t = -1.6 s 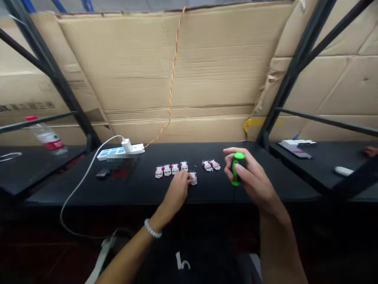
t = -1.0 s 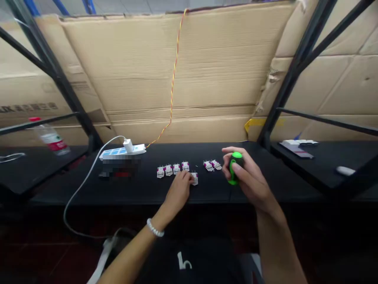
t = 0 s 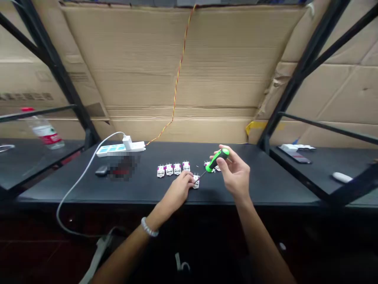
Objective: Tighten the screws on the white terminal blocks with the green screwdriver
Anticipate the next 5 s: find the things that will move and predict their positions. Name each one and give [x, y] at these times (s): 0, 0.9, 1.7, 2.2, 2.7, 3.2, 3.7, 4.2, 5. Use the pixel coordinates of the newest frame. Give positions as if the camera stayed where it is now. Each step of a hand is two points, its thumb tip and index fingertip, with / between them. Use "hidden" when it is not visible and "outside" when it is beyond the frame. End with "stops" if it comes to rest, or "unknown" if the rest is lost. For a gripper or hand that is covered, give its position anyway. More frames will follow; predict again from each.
green and black screwdriver: [213, 164] [212, 164] [193, 160] [198, 161] stops
right hand: [216, 158]/[218, 148] [214, 159]/[216, 148] [189, 155]/[188, 141] [193, 156]/[194, 139] [194, 158]/[192, 141] [197, 156]/[196, 140] [198, 157]/[197, 143] [200, 156]/[193, 138] [198, 157]/[191, 140]

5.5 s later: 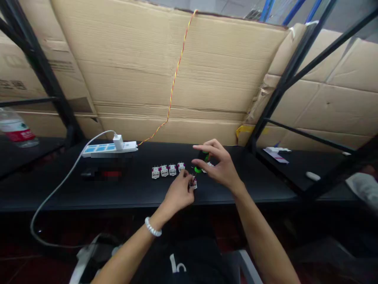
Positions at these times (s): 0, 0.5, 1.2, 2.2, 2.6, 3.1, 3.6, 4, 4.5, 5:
green and black screwdriver: [200, 165] [196, 163] [201, 165] [198, 165] [199, 166] [198, 165] [200, 164] [219, 160] [237, 164] [241, 166]
left hand: [190, 187]/[194, 187] [191, 187]/[194, 186] [191, 187]/[195, 186] [191, 187]/[195, 186] [191, 187]/[195, 185] [190, 188]/[194, 188] [189, 188]/[194, 188] [190, 187]/[194, 187] [189, 167]/[191, 166] [189, 164]/[192, 166]
right hand: [193, 161]/[192, 148] [193, 160]/[191, 144] [196, 159]/[195, 143] [197, 162]/[193, 146] [194, 163]/[193, 143] [198, 159]/[192, 150] [193, 159]/[194, 150] [221, 150]/[223, 139] [247, 154]/[248, 147] [250, 158]/[250, 149]

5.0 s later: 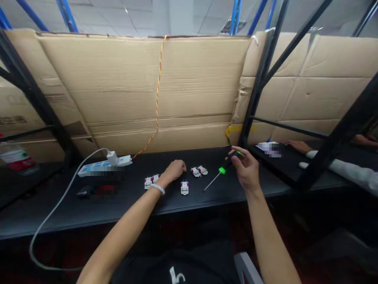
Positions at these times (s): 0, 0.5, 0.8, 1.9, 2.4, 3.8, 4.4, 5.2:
green and black screwdriver: [225, 166] [225, 170] [223, 172] [217, 175] [215, 174] [192, 170] [190, 169] [188, 171]
left hand: [182, 170]/[185, 172] [177, 183]/[181, 187] [182, 187]/[185, 190] [184, 192]/[192, 195] [186, 191]/[191, 192] [186, 192]/[190, 192] [184, 194]/[191, 191] [185, 195]/[192, 189]
right hand: [231, 157]/[231, 148] [232, 159]/[232, 149] [226, 163]/[226, 152] [219, 167]/[220, 154] [216, 166]/[218, 154] [187, 168]/[185, 151] [192, 165]/[186, 150] [189, 165]/[183, 151]

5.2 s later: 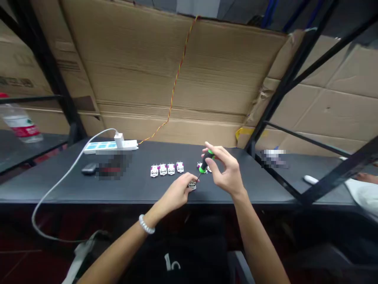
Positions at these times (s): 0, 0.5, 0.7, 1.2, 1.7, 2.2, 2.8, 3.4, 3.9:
left hand: [190, 188]/[199, 183] [187, 187]/[196, 170] [186, 186]/[197, 173] [189, 186]/[195, 171] [189, 186]/[195, 173] [189, 186]/[195, 174] stops
right hand: [207, 159]/[202, 144] [207, 153]/[203, 143] [205, 156]/[200, 139] [204, 155]/[201, 137] [199, 158]/[197, 143] [202, 158]/[200, 139] [201, 157]/[199, 140] [201, 159]/[203, 142] [207, 159]/[203, 140]

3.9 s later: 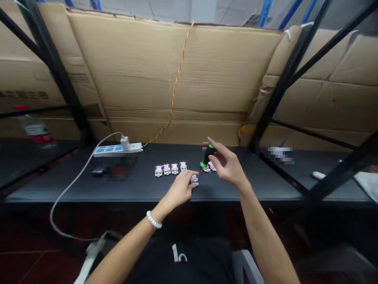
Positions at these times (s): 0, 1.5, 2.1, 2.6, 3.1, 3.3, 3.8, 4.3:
green and black screwdriver: [206, 159] [205, 159] [231, 164] [243, 162] [255, 161] stops
white and purple terminal block: [194, 180] [195, 180] [194, 168] [190, 167] stops
white and purple terminal block: [206, 169] [206, 169] [206, 169] [206, 169] [201, 178] [199, 181] stops
left hand: [193, 185]/[200, 175] [193, 185]/[200, 177] [192, 170]/[199, 164] [190, 170]/[195, 161] [199, 175]/[200, 176] [201, 173]/[202, 175] [206, 168]/[209, 173] [204, 169]/[210, 171]
right hand: [208, 156]/[204, 138] [203, 155]/[201, 144] [234, 159]/[239, 147] [248, 156]/[254, 144] [260, 155]/[269, 143] stops

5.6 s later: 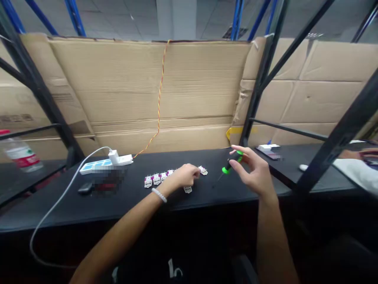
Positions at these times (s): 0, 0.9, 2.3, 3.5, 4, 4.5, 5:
green and black screwdriver: [229, 166] [191, 184] [192, 184] [215, 171] [218, 173] [198, 169] [196, 171]
right hand: [231, 161]/[231, 148] [182, 184]/[180, 187] [188, 188]/[183, 184] [207, 170]/[202, 161] [217, 167]/[210, 154] [201, 164]/[204, 147] [196, 167]/[198, 150]

